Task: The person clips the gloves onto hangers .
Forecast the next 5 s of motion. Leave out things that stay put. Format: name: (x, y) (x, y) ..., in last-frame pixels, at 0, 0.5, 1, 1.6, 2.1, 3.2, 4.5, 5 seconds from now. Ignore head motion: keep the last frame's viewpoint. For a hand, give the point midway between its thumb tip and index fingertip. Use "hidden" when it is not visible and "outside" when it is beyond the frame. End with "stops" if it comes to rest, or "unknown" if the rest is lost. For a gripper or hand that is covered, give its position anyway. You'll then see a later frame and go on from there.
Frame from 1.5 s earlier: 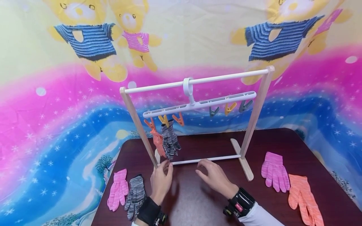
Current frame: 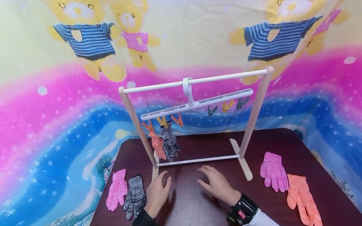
gray striped knit glove: (135, 196) (135, 196) (135, 196) (135, 196) (135, 187) (137, 188) (140, 192) (145, 192)
left hand: (170, 175) (164, 176) (157, 177) (149, 180) (143, 185) (140, 194) (139, 186) (145, 185)
right hand: (200, 176) (196, 181) (192, 186) (186, 190) (183, 191) (182, 191) (180, 188) (181, 184)

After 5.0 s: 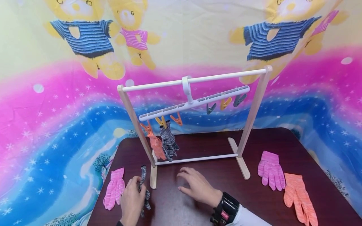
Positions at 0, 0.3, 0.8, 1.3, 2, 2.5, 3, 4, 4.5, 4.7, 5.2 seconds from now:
gray striped knit glove: (145, 190) (149, 192) (155, 191) (159, 188) (160, 185) (161, 180) (164, 176) (174, 168) (176, 165) (177, 164) (180, 161)
left hand: (143, 184) (148, 185) (154, 186) (158, 183) (158, 178) (159, 174) (162, 172) (172, 162) (174, 160) (175, 159) (178, 158)
right hand: (179, 183) (180, 181) (184, 177) (187, 173) (189, 170) (190, 169) (191, 167) (194, 161) (195, 161) (195, 160) (196, 153)

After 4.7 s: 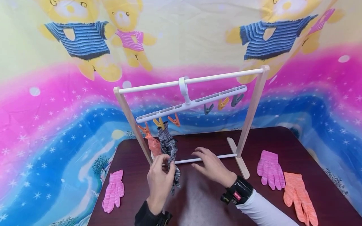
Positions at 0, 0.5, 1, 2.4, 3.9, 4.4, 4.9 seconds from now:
gray striped knit glove: (174, 166) (177, 163) (178, 161) (180, 158) (178, 156) stops
left hand: (173, 161) (176, 160) (177, 158) (180, 155) (178, 153) stops
right hand: (194, 160) (195, 154) (194, 142) (179, 123) (175, 124) stops

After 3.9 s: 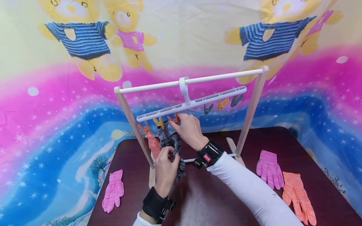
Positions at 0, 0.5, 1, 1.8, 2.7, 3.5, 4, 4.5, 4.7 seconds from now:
gray striped knit glove: (178, 156) (178, 155) (177, 154) (176, 151) (176, 148) stops
left hand: (178, 152) (178, 154) (177, 153) (178, 150) (177, 145) stops

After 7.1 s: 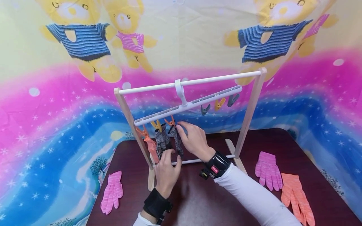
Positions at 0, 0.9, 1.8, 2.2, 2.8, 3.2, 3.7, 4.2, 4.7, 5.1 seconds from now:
left hand: (179, 154) (176, 158) (176, 165) (177, 168) (179, 173) (179, 175) (184, 176) (187, 177) (192, 178) (195, 179)
right hand: (178, 125) (184, 139) (190, 149) (192, 154) (193, 161) (194, 164) (198, 164) (204, 163) (213, 162) (220, 162)

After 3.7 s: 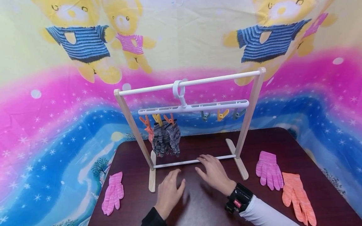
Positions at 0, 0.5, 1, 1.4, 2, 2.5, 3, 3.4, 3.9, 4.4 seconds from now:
left hand: (184, 176) (188, 178) (192, 178) (196, 179) (200, 178) (204, 181) (207, 184) (208, 185) (208, 186) (210, 188)
right hand: (198, 164) (205, 163) (213, 162) (220, 161) (227, 160) (239, 160) (255, 159) (262, 169) (266, 172) (269, 168)

